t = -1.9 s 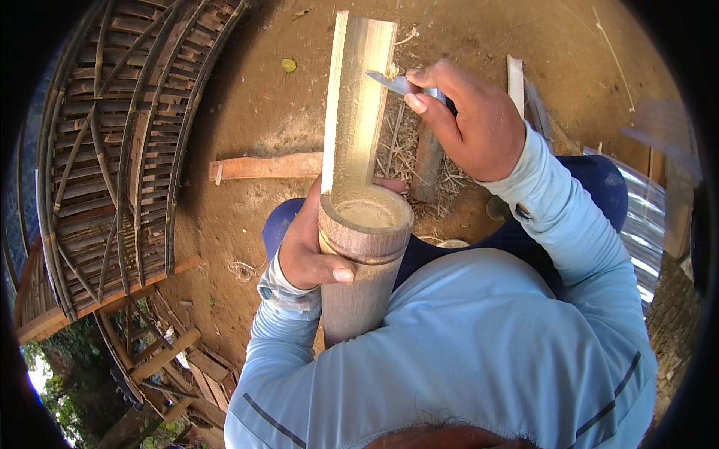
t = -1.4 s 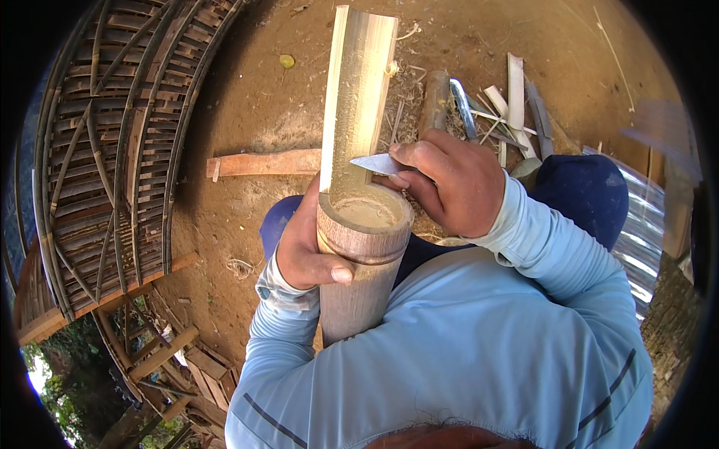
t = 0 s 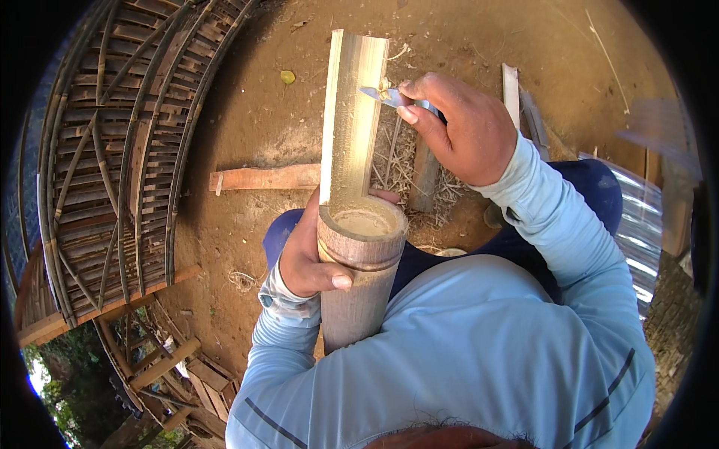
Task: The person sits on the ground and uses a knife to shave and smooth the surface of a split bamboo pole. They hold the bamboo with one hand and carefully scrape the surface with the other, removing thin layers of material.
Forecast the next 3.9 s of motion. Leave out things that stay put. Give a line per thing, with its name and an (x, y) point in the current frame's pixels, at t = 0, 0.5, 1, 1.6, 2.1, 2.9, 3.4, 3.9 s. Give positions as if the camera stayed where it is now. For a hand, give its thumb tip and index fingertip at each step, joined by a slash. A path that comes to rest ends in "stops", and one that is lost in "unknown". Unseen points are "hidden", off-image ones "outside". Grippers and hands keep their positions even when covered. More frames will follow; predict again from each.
small knife with black handle: (393, 98) (459, 13) (388, 130) (398, 96) (400, 49) (382, 80) (436, 18) (405, 27)
left hand: (355, 285)/(363, 173) (354, 284)/(368, 175) (350, 283)/(364, 177) (350, 283)/(364, 177) (349, 284)/(363, 177) (346, 282)/(355, 174) (339, 278)/(366, 183) (332, 269)/(374, 180)
right hand: (406, 114)/(414, 97) (472, 21)/(472, 26) (406, 145)/(409, 129) (408, 115)/(416, 101) (408, 72)/(416, 65) (399, 95)/(406, 83) (429, 31)/(428, 39) (375, 49)/(396, 62)

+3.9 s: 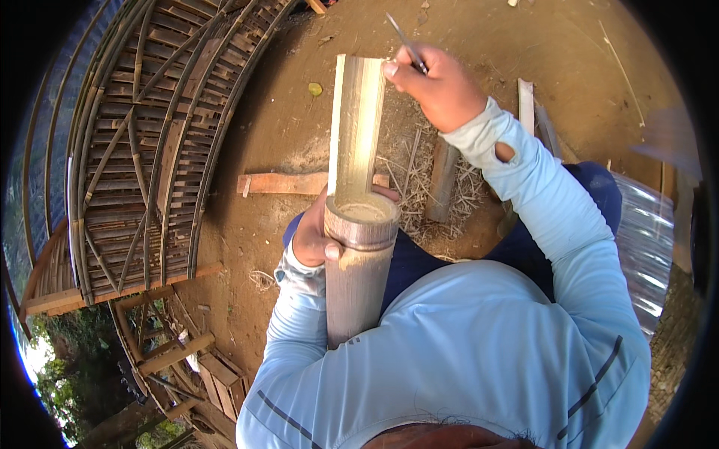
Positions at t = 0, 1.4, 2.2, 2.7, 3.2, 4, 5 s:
carved bamboo pole: (361, 214) (371, 221) (387, 217) (389, 218) (398, 223) (404, 232) (396, 235)
small knife with black handle: (409, 48) (464, 62) (461, 161) (448, 227) (473, 194) (473, 141) (448, 126)
left hand: (339, 252)/(383, 183) (313, 206)/(399, 181) (346, 239)/(395, 170) (356, 248)/(393, 174) (375, 289)/(388, 176) (381, 306)/(388, 182) (381, 326)/(380, 179)
right hand: (383, 68)/(403, 80) (434, 79)/(422, 86) (456, 165)/(423, 114) (448, 234)/(411, 201) (475, 201)/(463, 181) (476, 146)/(477, 149) (447, 128)/(460, 130)

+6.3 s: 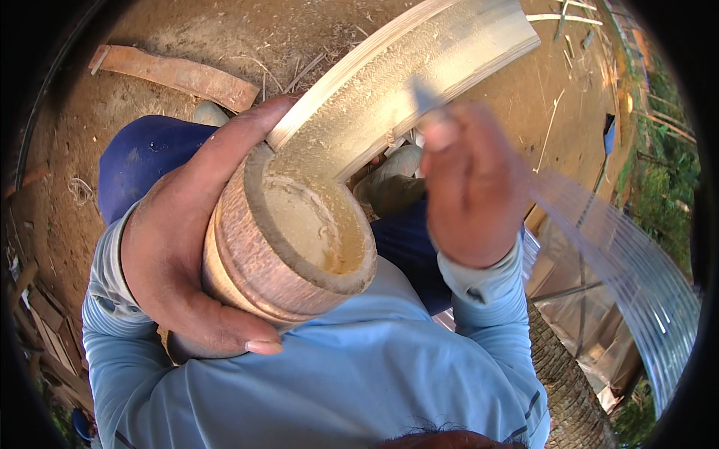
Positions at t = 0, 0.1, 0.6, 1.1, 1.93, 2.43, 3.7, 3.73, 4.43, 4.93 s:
carved bamboo pole: (306, 222) (306, 219) (309, 225) (309, 218) (315, 220) (314, 217) (280, 200) (281, 200) (259, 193) (258, 186)
small knife with black handle: (428, 101) (364, 161) (443, 98) (441, 97) (412, 110) (424, 104) (442, 70) (411, 90) (450, 58) (332, 151)
left hand: (255, 362)/(310, 105) (256, 359)/(309, 104) (261, 361)/(310, 105) (268, 351)/(307, 101) (268, 345)/(309, 102) (268, 345)/(316, 99) (241, 322)/(279, 99) (239, 317)/(279, 99) (218, 310)/(262, 93) (216, 299)/(263, 94)
right hand: (407, 134)/(417, 138) (392, 154)/(401, 157) (419, 132)/(428, 129) (448, 111)/(459, 117) (416, 132)/(432, 142) (412, 132)/(430, 137) (439, 95)/(432, 106) (426, 106)/(421, 113) (441, 79)/(431, 96) (357, 157)/(367, 155)

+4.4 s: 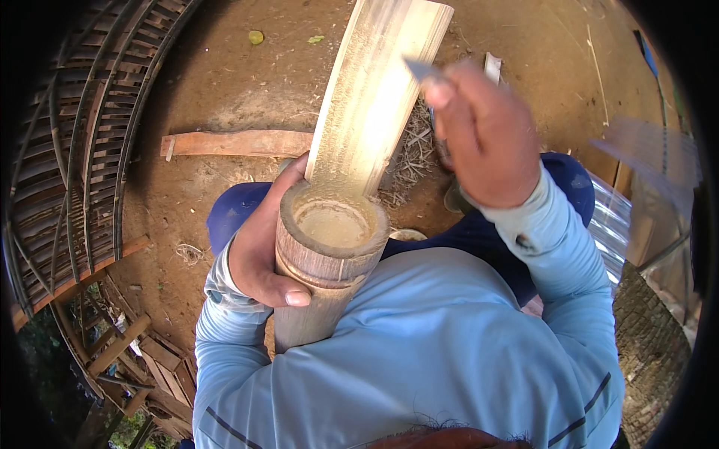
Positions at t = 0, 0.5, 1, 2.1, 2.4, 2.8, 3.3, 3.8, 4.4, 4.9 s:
small knife with black handle: (425, 73) (377, 179) (405, 111) (414, 92) (399, 117) (398, 126) (420, 116) (420, 89) (400, 131) (384, 171)
left hand: (312, 300)/(318, 151) (310, 293)/(319, 151) (304, 294)/(327, 157) (304, 292)/(329, 152) (305, 292)/(330, 154) (305, 292)/(328, 154) (299, 292)/(332, 157) stops
right hand: (423, 96)/(431, 108) (394, 178)/(407, 172) (413, 131)/(421, 131) (416, 124)/(429, 124) (403, 154)/(419, 150) (405, 151)/(402, 129) (423, 132)/(431, 133) (424, 118)/(436, 122) (405, 152)/(418, 152) (398, 182)/(407, 176)

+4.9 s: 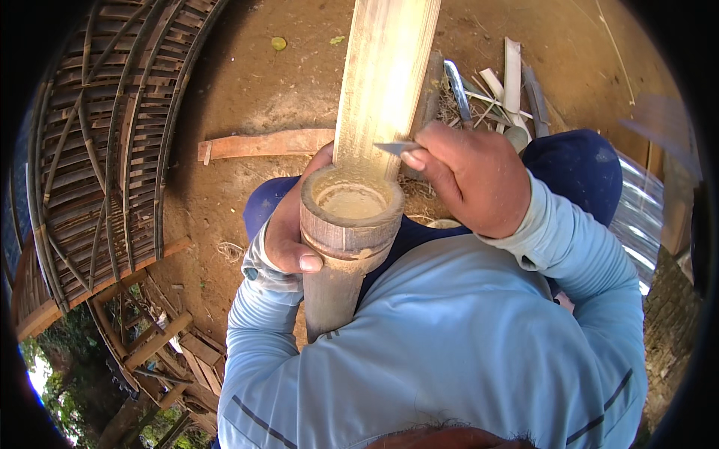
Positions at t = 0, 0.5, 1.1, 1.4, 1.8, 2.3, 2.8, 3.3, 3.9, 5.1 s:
small knife with black handle: (399, 148) (406, 111) (411, 116) (420, 101) (410, 113) (408, 56) (395, 139) (388, 131) (413, 133) (392, 96)
left hand: (321, 258)/(355, 142) (321, 261)/(357, 142) (315, 263)/(356, 142) (309, 261)/(367, 143) (323, 268)/(350, 139) (328, 274)/(346, 136) (332, 272)/(347, 138) (329, 272)/(347, 136) (331, 274)/(348, 137) (339, 279)/(345, 132)
right hand: (412, 157)/(423, 153) (415, 141)/(420, 136) (411, 150)/(432, 150) (432, 114)/(443, 118) (425, 124)/(438, 122) (417, 85)/(428, 87) (411, 142)/(416, 143) (401, 150)/(419, 152) (425, 142)/(442, 145) (408, 111)/(418, 115)

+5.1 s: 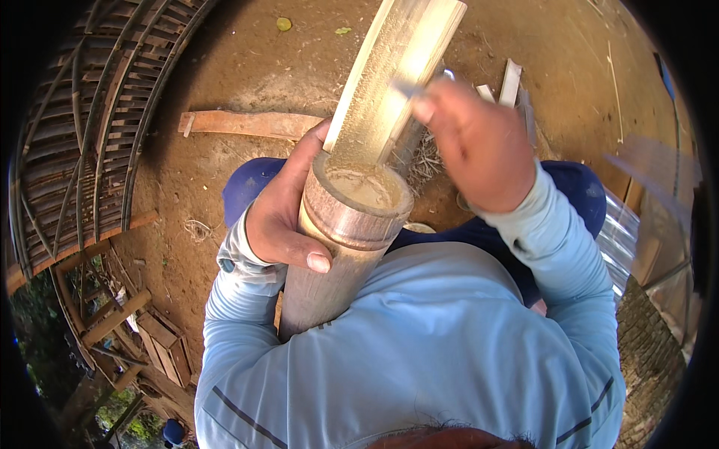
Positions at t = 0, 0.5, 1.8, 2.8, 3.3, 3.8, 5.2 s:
carved bamboo pole: (359, 190) (358, 190) (360, 191) (357, 192) (354, 188) (351, 188) (381, 194)
small knife with black handle: (410, 90) (396, 122) (443, 120) (412, 138) (460, 115) (457, 193) (436, 96)
left hand: (334, 268)/(350, 118) (333, 269)/(350, 120) (333, 270)/(354, 121) (329, 269)/(349, 121) (322, 260)/(349, 123) (303, 233)/(360, 135) (367, 271)/(382, 133)
right hand: (424, 107)/(430, 114) (407, 137)/(424, 137) (422, 156)/(414, 131) (386, 173)/(396, 172) (430, 133)/(431, 128) (446, 201)/(427, 174) (449, 117)/(445, 90)

